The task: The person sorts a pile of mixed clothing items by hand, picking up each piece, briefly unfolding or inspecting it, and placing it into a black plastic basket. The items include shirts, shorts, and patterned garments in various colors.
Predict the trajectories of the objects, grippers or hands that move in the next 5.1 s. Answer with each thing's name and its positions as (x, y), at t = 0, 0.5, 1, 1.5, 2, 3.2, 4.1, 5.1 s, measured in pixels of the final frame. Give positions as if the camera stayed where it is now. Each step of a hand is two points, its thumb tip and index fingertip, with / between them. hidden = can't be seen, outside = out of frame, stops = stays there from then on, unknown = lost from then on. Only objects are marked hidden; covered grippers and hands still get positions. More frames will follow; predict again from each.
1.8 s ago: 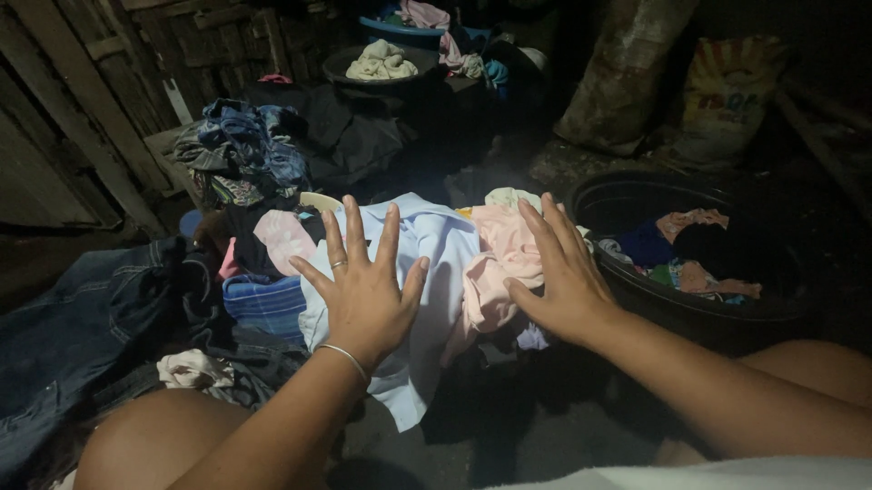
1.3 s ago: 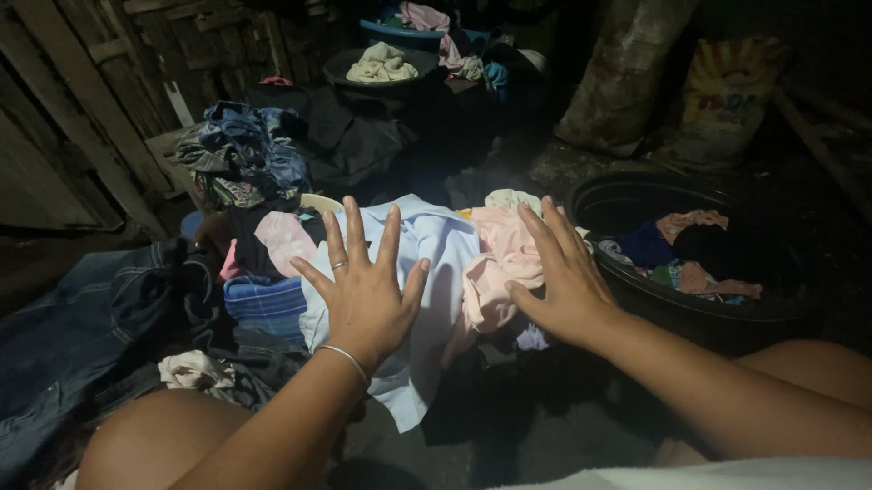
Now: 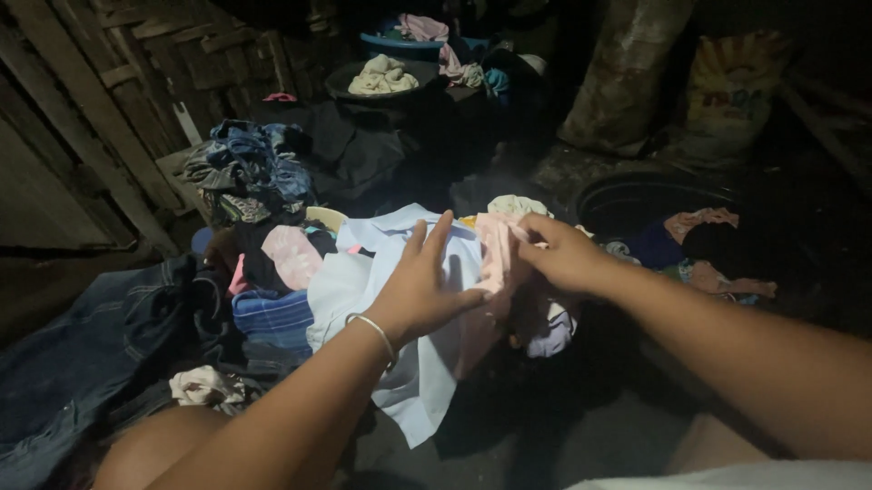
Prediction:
light blue shirt: (395, 293) (410, 284) (403, 305) (425, 320) (320, 286) (385, 274) (387, 267) (380, 277)
pale pink garment: (495, 265) (486, 289) (489, 285) (430, 233) (299, 171) (480, 281) (484, 289) (452, 268)
blue plaid shorts: (271, 317) (271, 317) (271, 317) (271, 317) (271, 317) hidden (265, 294) (262, 239)
left hand: (481, 303)/(444, 216) (441, 334)/(434, 291) (436, 277)/(411, 265) (393, 228)/(378, 220) (240, 161)/(219, 133) (278, 304)/(279, 292) (259, 300)/(242, 289) (226, 210)/(224, 216)
right hand: (519, 248)/(511, 243) (524, 246)/(518, 235) (525, 214)/(521, 216) (423, 192)/(415, 183) (467, 218)/(467, 210) (480, 259)/(435, 214) (485, 265)/(444, 230) (455, 247)/(419, 214)

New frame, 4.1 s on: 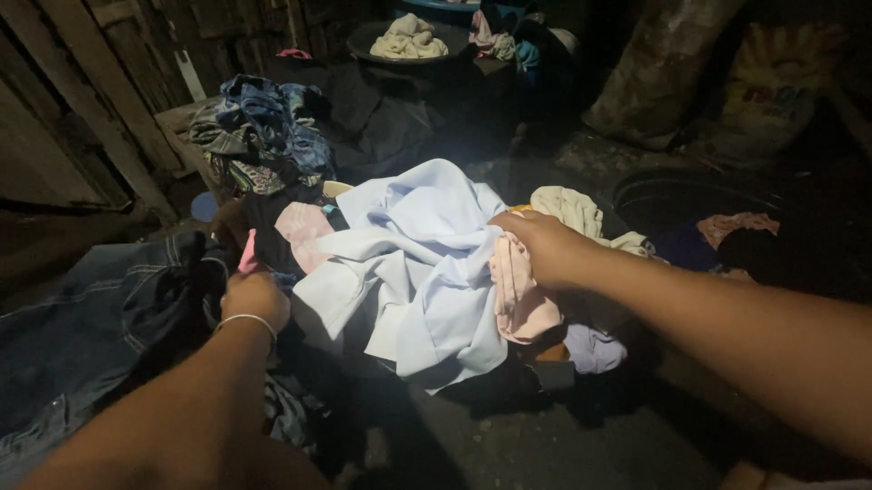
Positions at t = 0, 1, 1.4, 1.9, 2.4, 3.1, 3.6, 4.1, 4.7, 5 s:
light blue shirt: (422, 265) (411, 276) (369, 240) (349, 248) (346, 215) stops
pale pink garment: (518, 289) (480, 263) (418, 194) (425, 219) (372, 248) stops
blue plaid shorts: (279, 283) (279, 229) (227, 184) (241, 121) (380, 166) (657, 225) (735, 195) (776, 171) (782, 215) (782, 215)
left hand: (273, 290)/(253, 277) (242, 192)/(238, 198) (162, 157)/(154, 158) (204, 105)/(190, 97) (300, 91)/(292, 85) (513, 206)/(510, 195) (536, 222)/(530, 208) (548, 224)/(541, 212) (530, 238)/(522, 227) (503, 251)/(497, 236)
right hand: (535, 270)/(490, 227) (499, 246)/(460, 206) (422, 195)/(407, 145) (395, 269)/(370, 226) (433, 213)/(421, 196) (627, 183)/(634, 176) (746, 185)/(748, 192) (826, 184)/(821, 188) (701, 214)/(706, 206) (626, 222)/(623, 206)

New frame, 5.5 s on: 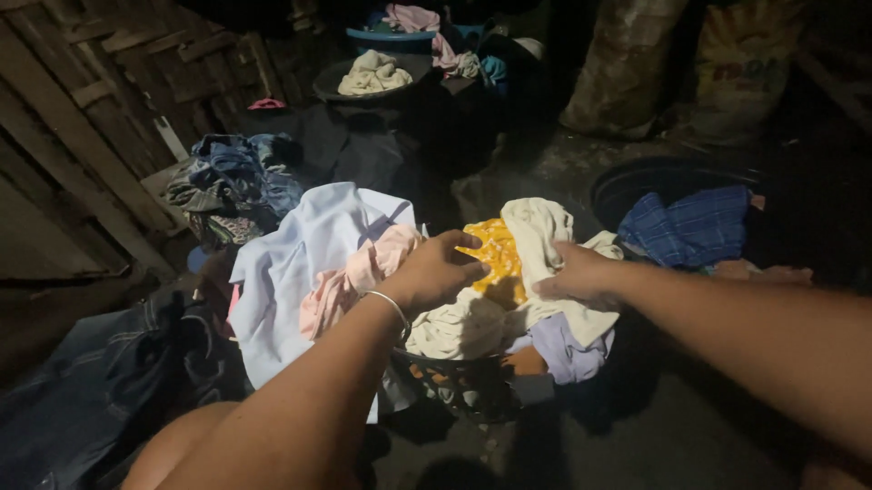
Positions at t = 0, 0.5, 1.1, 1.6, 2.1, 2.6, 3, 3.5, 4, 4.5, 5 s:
small cream garment: (552, 259) (568, 222) (606, 234) (595, 221) (563, 220) (590, 211) (621, 185) (654, 199) (614, 188) (619, 204) (771, 136)
left hand: (482, 272)/(473, 248) (554, 269)/(497, 215) (571, 305)/(555, 274) (513, 206)/(513, 205) (545, 175)/(555, 174) (486, 204)/(465, 174) (587, 217)/(558, 167) (588, 206)/(559, 148) (521, 125)/(534, 127) (514, 187)/(527, 189) (545, 203)/(550, 208)
right hand: (545, 287)/(557, 249) (558, 170)/(541, 166) (618, 184)/(614, 187) (624, 183)/(612, 152) (590, 196)/(573, 158) (624, 196)/(617, 181) (603, 154)/(596, 125) (602, 169)/(594, 126) (580, 255)/(575, 234) (628, 191)/(618, 184) (784, 128)/(816, 83)

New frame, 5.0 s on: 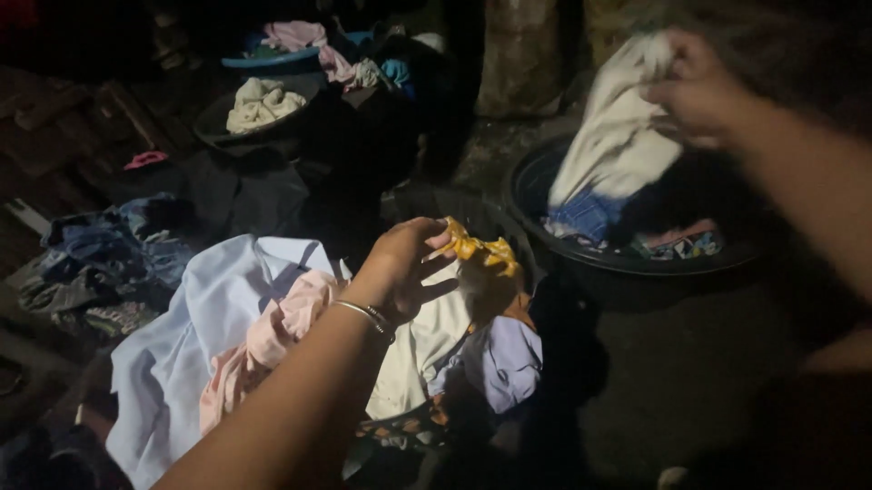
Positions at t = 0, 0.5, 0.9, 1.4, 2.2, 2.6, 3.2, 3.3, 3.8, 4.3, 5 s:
small cream garment: (620, 129) (636, 263) stops
cream garment with gathered seam: (420, 340) (420, 340) (420, 340) (402, 329) (396, 228) (423, 244) (401, 338) (397, 323) (397, 340) (365, 319) (403, 287)
left hand: (437, 225)/(447, 226) (420, 240)/(427, 238) (395, 272)/(396, 263) (423, 400)/(433, 395) (393, 286)/(391, 252) (330, 234)/(354, 240) (440, 253)/(421, 202) (450, 261)/(419, 191) (396, 197)/(371, 159) (323, 207)/(302, 200) (309, 240)/(321, 229)
right hand: (650, 98)/(667, 48) (614, 156)/(606, 119) (527, 242)/(504, 211) (476, 293)/(445, 270) (491, 103)/(472, 99) (522, 91)/(512, 78) (414, 215)/(416, 189) (418, 183)/(421, 165) (415, 247)/(416, 186) (500, 169)/(470, 188) (574, 83)/(565, 66)

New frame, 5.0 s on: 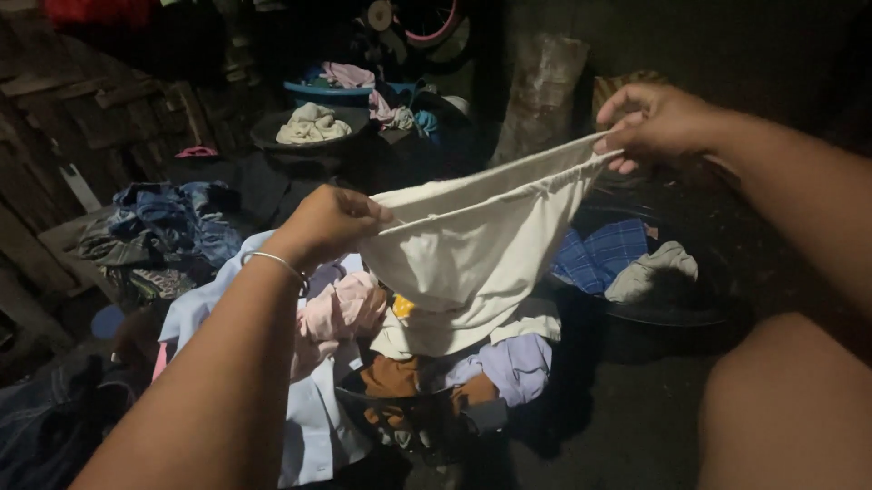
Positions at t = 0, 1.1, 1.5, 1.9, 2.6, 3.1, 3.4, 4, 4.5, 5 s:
cream garment with gathered seam: (477, 252) (476, 215) (589, 204) (652, 151) (630, 252) stops
lavender shirt with colorful stripes: (511, 367) (511, 367) (511, 367) (511, 367) (511, 367) (511, 367) (500, 343) (517, 236) (490, 263) (491, 262)
left hand: (376, 227)/(386, 221) (394, 160)/(407, 161) (460, 229)/(456, 232) (465, 233)/(465, 237) (451, 262)/(448, 260) (420, 305)/(417, 289) (438, 299)/(434, 278) (442, 236)/(446, 235) (394, 187)/(399, 192) (477, 213)/(485, 215)
right hand: (606, 143)/(600, 130) (531, 215)/(527, 217) (636, 151)/(618, 144) (700, 134)/(696, 119) (605, 210)/(601, 190) (522, 349)/(509, 328) (504, 317)/(505, 313) (577, 147)/(571, 141) (550, 217)/(558, 201) (487, 232)/(483, 189)

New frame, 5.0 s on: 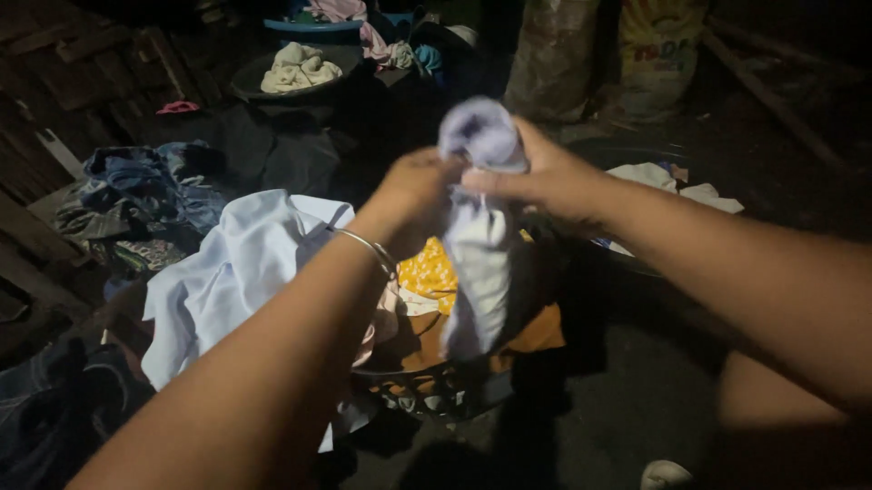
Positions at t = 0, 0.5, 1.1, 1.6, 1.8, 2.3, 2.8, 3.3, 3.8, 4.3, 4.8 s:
lavender shirt with colorful stripes: (480, 218) (587, 178) (583, 229) stops
yellow floral garment: (429, 272) (429, 272) (429, 272) (429, 272) (429, 272) (456, 248) (472, 208) (478, 214) (492, 175) (648, 138) (659, 263)
left hand: (469, 161)/(480, 162) (442, 180)/(449, 184) (441, 188)/(452, 193) (426, 225)/(426, 222) (426, 239)/(421, 239) (435, 243)/(426, 233) (458, 242)/(406, 192) (416, 165)/(447, 175) (419, 133)/(463, 127) (449, 176)/(462, 179) (447, 185)/(459, 194)
right hand: (479, 183)/(475, 132) (607, 138)/(606, 132) (663, 137)/(647, 114) (557, 217)/(540, 205) (508, 263)/(485, 246) (503, 300)/(482, 264) (516, 140)/(487, 136) (550, 155)/(540, 122) (536, 196)/(521, 186) (685, 88)/(695, 67) (680, 139)/(671, 121)

